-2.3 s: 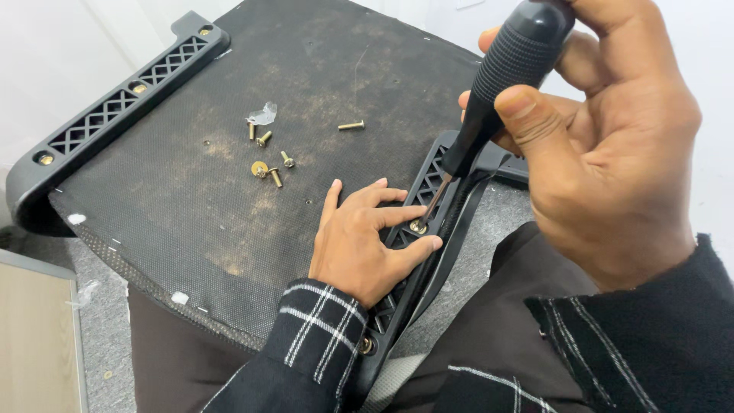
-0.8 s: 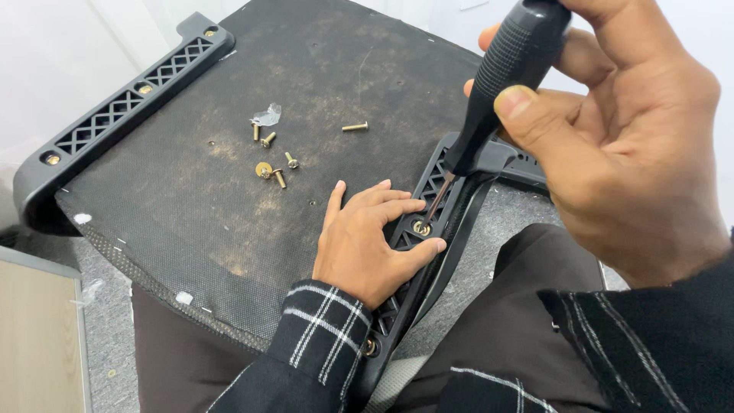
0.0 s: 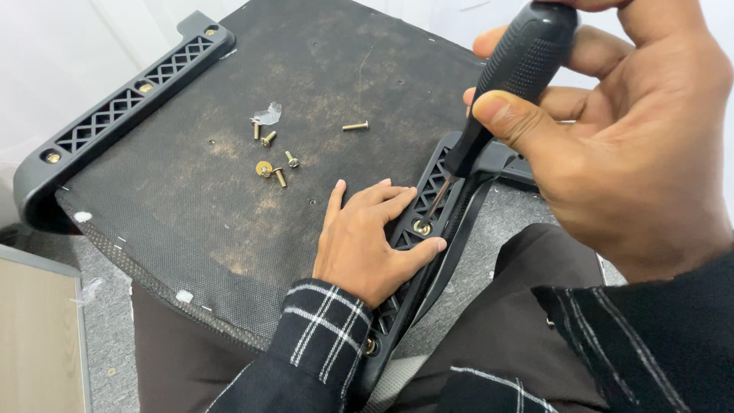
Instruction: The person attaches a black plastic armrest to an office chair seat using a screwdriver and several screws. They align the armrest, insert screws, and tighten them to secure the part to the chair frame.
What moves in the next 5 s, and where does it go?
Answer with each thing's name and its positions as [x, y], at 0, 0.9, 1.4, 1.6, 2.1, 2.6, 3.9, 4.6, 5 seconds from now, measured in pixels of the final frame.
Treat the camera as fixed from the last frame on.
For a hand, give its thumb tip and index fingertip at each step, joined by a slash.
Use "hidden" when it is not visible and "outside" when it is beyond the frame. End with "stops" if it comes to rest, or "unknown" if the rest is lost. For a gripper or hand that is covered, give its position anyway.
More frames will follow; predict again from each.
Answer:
black-handled screwdriver: [484, 115] [473, 113] [481, 113] [482, 114] [477, 117] [465, 115] [494, 135] [468, 147] [492, 141]
black office chair seat: [279, 161] [279, 161] [279, 161] [279, 161] [279, 161] [279, 161] [279, 161] [283, 160] [304, 157]
left hand: [438, 245]/[409, 194] [440, 246]/[408, 195] [440, 244]/[409, 194] [440, 245]/[408, 194] [440, 246]/[408, 194] [440, 246]/[408, 194] [441, 248]/[399, 181] [438, 270]/[406, 192] [436, 278]/[403, 200]
right hand: [497, 98]/outside [485, 105]/[523, 12] [498, 96]/outside [505, 103]/outside [493, 114]/outside [468, 112]/outside [540, 59]/[538, 53] [466, 115]/[498, 89] [497, 101]/[512, 84]

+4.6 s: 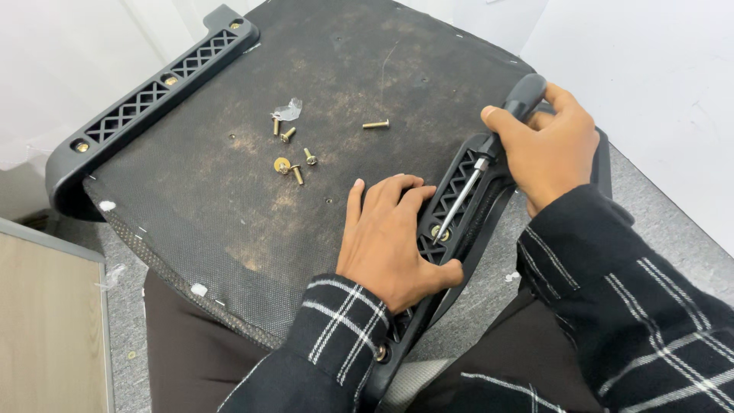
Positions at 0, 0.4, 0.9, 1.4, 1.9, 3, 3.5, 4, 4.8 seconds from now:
black-handled screwdriver: [492, 147] [517, 141] [523, 145] [520, 161] [523, 163] [510, 173] [495, 173] stops
black office chair seat: [304, 156] [329, 154] [348, 149] [345, 148] [368, 126] [371, 135] stops
black plastic armrest: [434, 248] [435, 251] [430, 252] [420, 254] [406, 246] [364, 271] stops
brass screw: [376, 124] [376, 124] [376, 124] [376, 124] [376, 124] [376, 124] [367, 138] [475, 192] [471, 196]
left hand: [456, 272]/[426, 191] [453, 280]/[422, 200] [449, 276]/[428, 196] [487, 230]/[436, 183] [478, 226]/[436, 174] [389, 168]/[376, 152] [380, 139]/[376, 132] [471, 183]/[463, 174] [468, 194]/[461, 182]
right hand: [491, 114]/[526, 87] [525, 99]/[542, 82] [526, 97]/[535, 83] [519, 109]/[529, 94] [522, 110]/[528, 96] [485, 130]/[479, 101] [468, 129]/[462, 103] stops

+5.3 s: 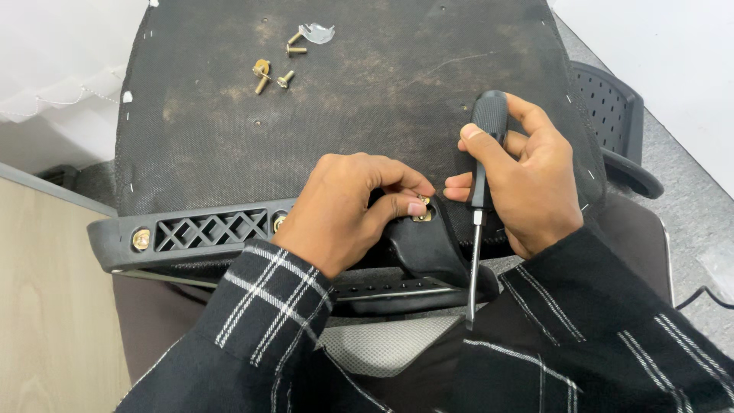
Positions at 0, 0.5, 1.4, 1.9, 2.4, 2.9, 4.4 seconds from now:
black-handled screwdriver: [479, 193] [480, 194] [531, 70] [544, 42] [541, 69] [546, 81] [546, 71]
brass screw: [423, 205] [428, 208] [423, 212] [425, 208] [431, 223] stops
left hand: [426, 204]/[429, 191] [432, 216]/[430, 196] [426, 223]/[420, 203] [426, 220]/[418, 203] [430, 224]/[423, 204] [430, 228]/[423, 208] [430, 227]/[422, 211]
right hand: [472, 131]/[491, 103] [476, 132]/[495, 105] [584, 8]/outside [558, 19]/outside [531, 44]/outside [536, 56]/outside [534, 72]/outside

